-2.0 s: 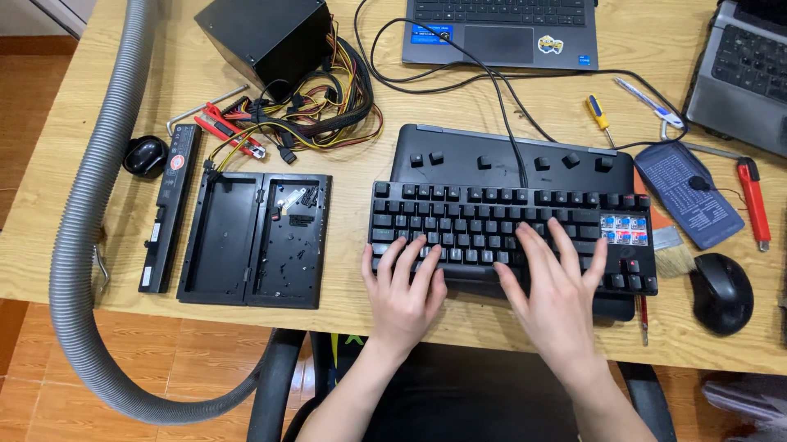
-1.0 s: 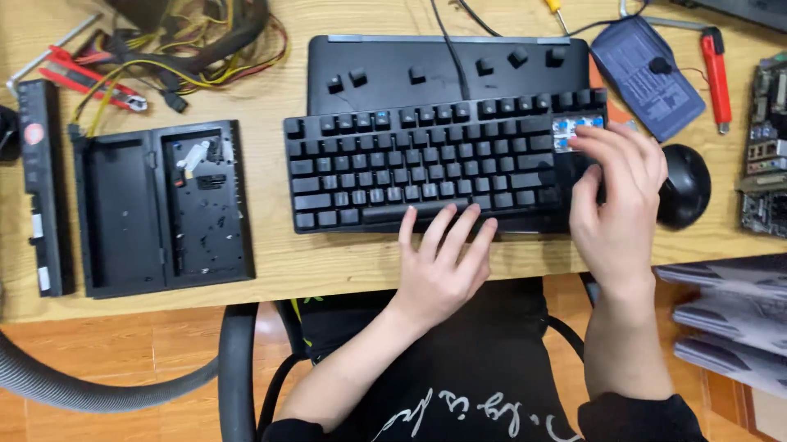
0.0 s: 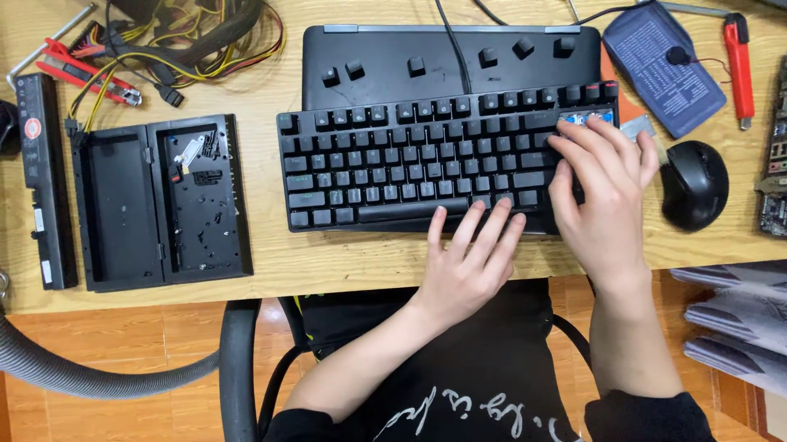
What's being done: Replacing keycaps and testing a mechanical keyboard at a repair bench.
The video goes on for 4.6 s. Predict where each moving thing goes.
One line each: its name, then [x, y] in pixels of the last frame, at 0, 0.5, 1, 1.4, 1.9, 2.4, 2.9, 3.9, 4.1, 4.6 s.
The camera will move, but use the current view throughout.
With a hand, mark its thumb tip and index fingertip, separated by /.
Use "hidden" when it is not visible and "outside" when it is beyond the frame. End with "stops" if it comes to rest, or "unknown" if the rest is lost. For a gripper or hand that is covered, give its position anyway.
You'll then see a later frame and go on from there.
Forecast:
right hand: [561, 165]/[554, 149] [601, 151]/[593, 128] [584, 144]/[575, 120] [596, 144]/[584, 117] [548, 161]/[522, 137] [573, 160]/[555, 128] [579, 154]/[570, 121] [588, 152]/[577, 124] [585, 153]/[575, 126] [569, 146]/[557, 118]

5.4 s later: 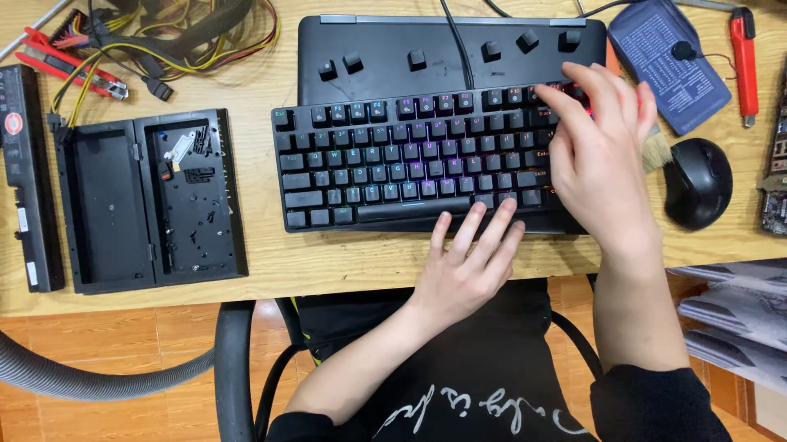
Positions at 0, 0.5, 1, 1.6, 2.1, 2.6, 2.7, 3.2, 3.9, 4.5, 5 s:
left hand: [506, 251]/[516, 221] [504, 249]/[516, 221] [504, 252]/[513, 224] [508, 251]/[519, 223] [508, 253]/[518, 225] [509, 254]/[522, 224] [511, 254]/[524, 223] [521, 252]/[541, 218] [524, 252]/[541, 219] [520, 248]/[534, 218] [521, 249]/[531, 221]
right hand: [563, 130]/[543, 99] [515, 126]/[490, 94] [491, 135]/[450, 105] [531, 125]/[483, 94] [525, 122]/[477, 97] [526, 123]/[476, 101] [533, 121]/[482, 98] [542, 118]/[496, 96] [569, 114]/[523, 97] [573, 114]/[526, 95] [575, 115]/[525, 103]

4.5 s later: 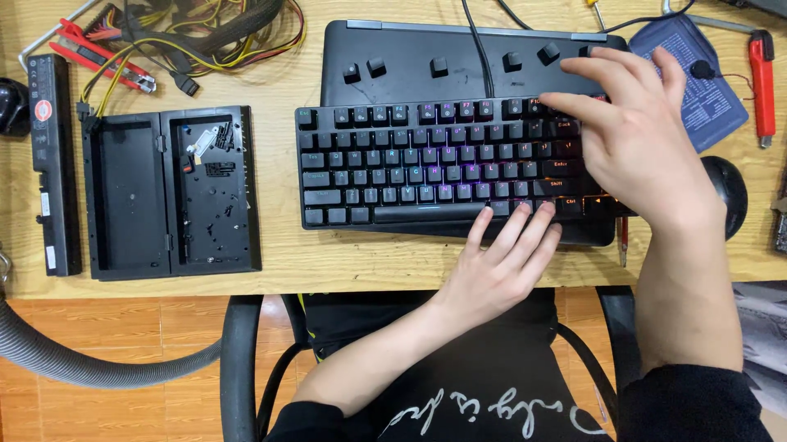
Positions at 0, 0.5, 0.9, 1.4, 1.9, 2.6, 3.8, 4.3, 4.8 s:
right hand: [593, 121]/[547, 101] [595, 122]/[546, 109] [615, 121]/[568, 108] [646, 115]/[599, 107] [665, 104]/[612, 94] [537, 118]/[493, 106] [542, 116]/[492, 104] [537, 115]/[481, 105] [552, 109]/[492, 105]

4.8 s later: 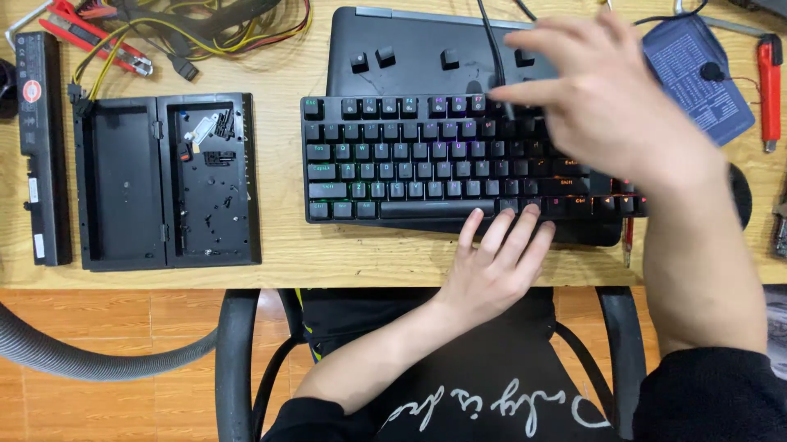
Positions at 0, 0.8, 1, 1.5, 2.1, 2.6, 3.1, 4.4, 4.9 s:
black computer mouse: [738, 196] [738, 196] [738, 196] [738, 196] [738, 196] [738, 196] [738, 196] [738, 196] outside
right hand: [560, 103]/[499, 97] [635, 97]/[570, 90] [652, 87]/[584, 84] [648, 90]/[587, 91] [657, 106]/[598, 98] [676, 96]/[610, 90] [520, 113]/[461, 87] [761, 155]/outside [702, 172]/[733, 155]

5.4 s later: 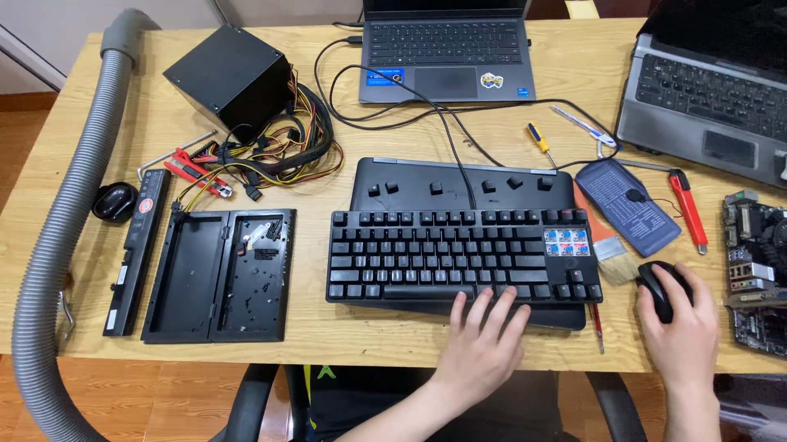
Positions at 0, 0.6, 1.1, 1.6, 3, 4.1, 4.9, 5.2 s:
black computer mouse: [663, 290] [663, 284] [665, 287] [673, 277] [661, 287] [654, 288] [649, 287] [648, 284]
left hand: [519, 341]/[523, 309] [518, 335]/[523, 303] [518, 332]/[524, 301] [518, 332]/[524, 301] [348, 230]/[331, 199] [336, 255]/[333, 223] [395, 286]/[391, 264] [401, 283]/[392, 262]
right hand: [643, 290]/[656, 274] [640, 283]/[657, 265] [639, 284]/[654, 266] [647, 275]/[666, 262] [644, 287]/[659, 271] [640, 291]/[653, 275] [647, 291]/[663, 273] [647, 291]/[662, 276]

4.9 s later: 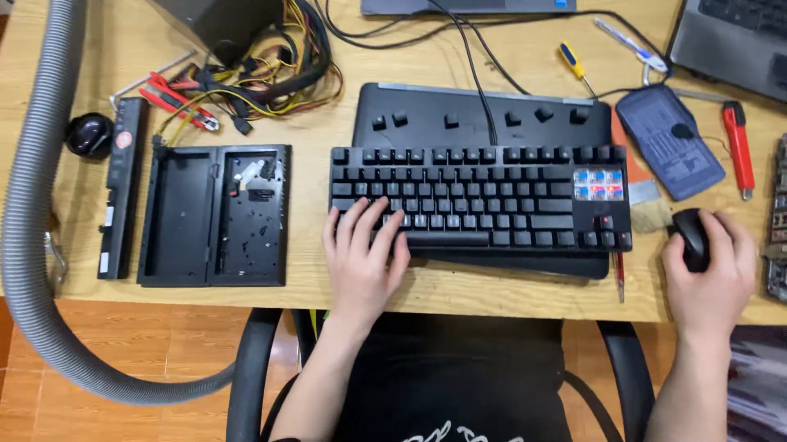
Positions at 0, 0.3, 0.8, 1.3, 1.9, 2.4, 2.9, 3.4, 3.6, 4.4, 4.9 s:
black computer mouse: [695, 239] [694, 236] [696, 239] [700, 245] [695, 239] [676, 247] stops
left hand: [400, 236]/[397, 212] [407, 233]/[398, 210] [403, 234]/[396, 212] [393, 232]/[385, 211] [393, 235]/[386, 213] [392, 237]/[384, 215] [406, 238]/[400, 214] [416, 238]/[401, 208] [419, 239]/[403, 207] [406, 240]/[395, 216] [410, 243]/[398, 217]
right hand: [680, 240]/[702, 222] [679, 240]/[700, 224] [676, 241]/[691, 226] [676, 246]/[693, 233] [672, 240]/[691, 222] [678, 237]/[710, 214] [459, 256]/[460, 229] [447, 254]/[450, 227] [441, 245]/[447, 212] [455, 261]/[455, 232] [438, 258]/[454, 216]

